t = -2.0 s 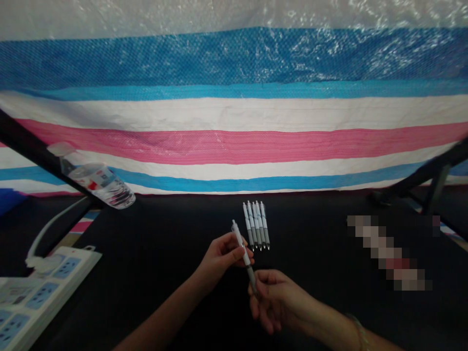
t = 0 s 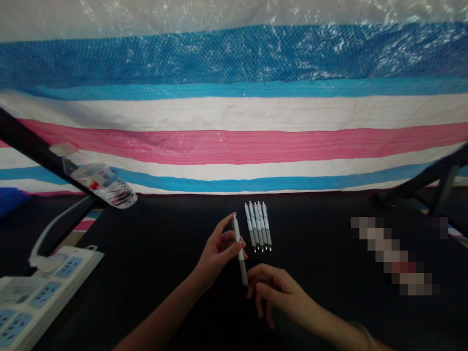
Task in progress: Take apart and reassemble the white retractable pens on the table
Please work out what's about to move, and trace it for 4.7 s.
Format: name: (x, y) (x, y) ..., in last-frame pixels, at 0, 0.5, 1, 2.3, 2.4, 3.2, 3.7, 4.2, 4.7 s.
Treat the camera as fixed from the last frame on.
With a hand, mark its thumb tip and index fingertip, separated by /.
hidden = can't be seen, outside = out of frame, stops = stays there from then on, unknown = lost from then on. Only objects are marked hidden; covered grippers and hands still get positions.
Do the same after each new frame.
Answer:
white retractable pen with gray grip: (240, 250) (242, 254) (240, 251) (236, 244) (237, 243) (242, 233) stops
white retractable pen with gray grip: (250, 227) (250, 227) (250, 227) (250, 227) (250, 227) (250, 231) (273, 245) (266, 259) (254, 272)
left hand: (245, 243)/(238, 216) (246, 245)/(238, 219) (242, 241)/(232, 217) (238, 230)/(228, 212) (238, 229)/(228, 210) (244, 239)/(244, 223) (240, 245)/(249, 234) (245, 257)/(242, 255) (238, 268)/(233, 268)
right hand: (252, 286)/(244, 283) (253, 280)/(249, 281) (253, 280)/(249, 282) (253, 278)/(248, 280) (255, 277)/(250, 280) (256, 263)/(249, 263) (292, 256)/(286, 255) (289, 247)/(288, 247) (276, 260)/(271, 280)

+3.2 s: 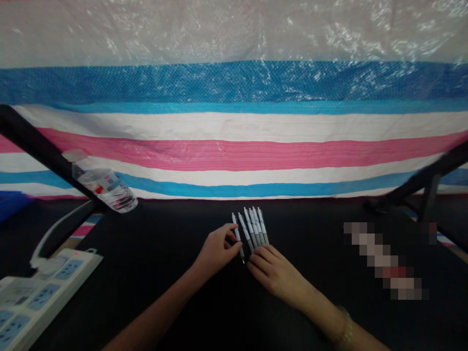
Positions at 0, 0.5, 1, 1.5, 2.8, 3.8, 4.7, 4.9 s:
white retractable pen with gray grip: (246, 235) (267, 247) (261, 262) (249, 274) (246, 277) (244, 274) (243, 270) (246, 270)
left hand: (241, 244)/(241, 228) (237, 250)/(246, 238) (241, 260)/(238, 259) (235, 271)/(230, 272) (227, 275)/(226, 278) (223, 272)/(223, 277) (221, 269)/(220, 272) (220, 266)/(220, 271)
right hand: (252, 268)/(245, 268) (285, 259)/(279, 257) (283, 250)/(283, 251) (270, 263)/(266, 284) (273, 272)/(264, 283) (275, 267)/(276, 294) (271, 273)/(272, 277) (280, 271)/(282, 276)

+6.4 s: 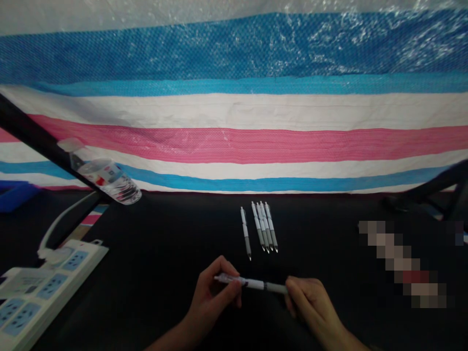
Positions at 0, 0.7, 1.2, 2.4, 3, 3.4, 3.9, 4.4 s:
white retractable pen with gray grip: (254, 284) (252, 280) (251, 277) (238, 264) (237, 265) (234, 261) (235, 264) (240, 233)
left hand: (240, 280)/(235, 283) (238, 273)/(233, 277) (242, 271)/(237, 272) (241, 253)/(228, 227) (238, 251)/(226, 226) (235, 248)/(220, 223) (234, 246)/(221, 226) (241, 223)/(236, 203)
right hand: (285, 279)/(288, 313) (280, 284)/(280, 305) (278, 277)/(288, 311) (268, 289)/(259, 292) (267, 286)/(258, 289) (267, 286)/(260, 292) (266, 285)/(259, 289) (266, 283)/(258, 284)

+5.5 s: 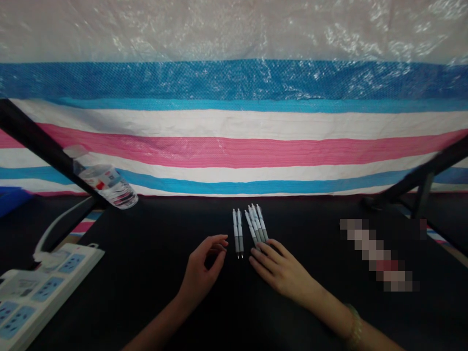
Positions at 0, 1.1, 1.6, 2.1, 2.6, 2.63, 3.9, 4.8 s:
white retractable pen with gray grip: (252, 230) (259, 274) (250, 274) (254, 271) (249, 266) (249, 266) (249, 264) (252, 260)
left hand: (223, 252)/(227, 239) (243, 289)/(241, 264) (233, 276)/(230, 279) (235, 273)/(231, 277) (231, 268)/(228, 270) (231, 268)/(227, 270) (228, 265)/(223, 269) (220, 260)/(218, 263)
right hand: (259, 267)/(250, 262) (283, 256)/(290, 269) (273, 265)/(265, 276) (270, 272)/(266, 269) (271, 269)/(270, 273) (272, 266)/(270, 277) (272, 264)/(273, 272) (289, 258)/(290, 263)

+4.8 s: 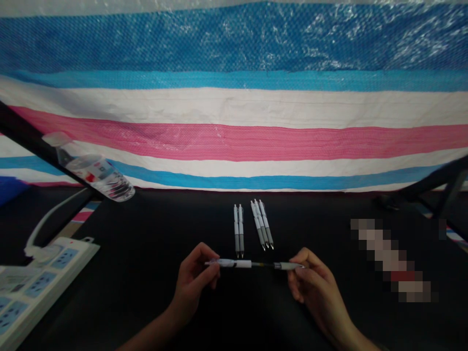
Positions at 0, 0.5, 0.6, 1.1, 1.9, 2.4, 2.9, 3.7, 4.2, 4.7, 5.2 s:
white retractable pen with gray grip: (253, 264) (249, 271) (248, 275) (248, 273) (247, 273) (233, 266) (232, 271) (232, 271) (230, 270) (228, 266) (231, 231)
left hand: (218, 261)/(217, 263) (228, 269)/(223, 270) (228, 271)/(223, 272) (224, 268)/(222, 268) (227, 266)/(225, 265) (230, 254)/(231, 245) (233, 255)/(227, 235) (231, 253)/(221, 235) (228, 251)/(219, 234) (227, 245)/(219, 229) (234, 219)/(231, 203)
right hand: (294, 262)/(295, 267) (275, 273)/(272, 282) (277, 273)/(279, 305) (276, 273)/(268, 285) (273, 278)/(281, 302) (258, 302)/(251, 299) (259, 298)/(251, 293) (260, 293)/(252, 292) (261, 293)/(252, 293) (261, 288)/(254, 290) (261, 283)/(253, 289)

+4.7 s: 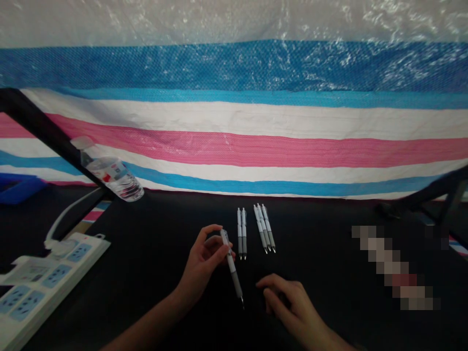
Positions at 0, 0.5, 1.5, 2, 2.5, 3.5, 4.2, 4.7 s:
white retractable pen with gray grip: (232, 265) (235, 233) stops
white retractable pen with gray grip: (260, 228) (260, 228) (257, 234) (265, 251) (263, 269) (256, 281) (251, 277) (251, 275)
left hand: (231, 245)/(223, 230) (238, 221)/(235, 206) (231, 260)/(233, 246) (232, 268)/(236, 257) (243, 291)/(241, 255) (241, 275)/(232, 281) (235, 272)/(230, 277) (233, 272)/(229, 276)
right hand: (263, 288)/(256, 292) (263, 284)/(255, 291) (266, 274)/(257, 267) (280, 286)/(267, 283) (292, 262)/(297, 275) (274, 287)/(265, 280) (278, 276)/(282, 295) (281, 266)/(283, 297)

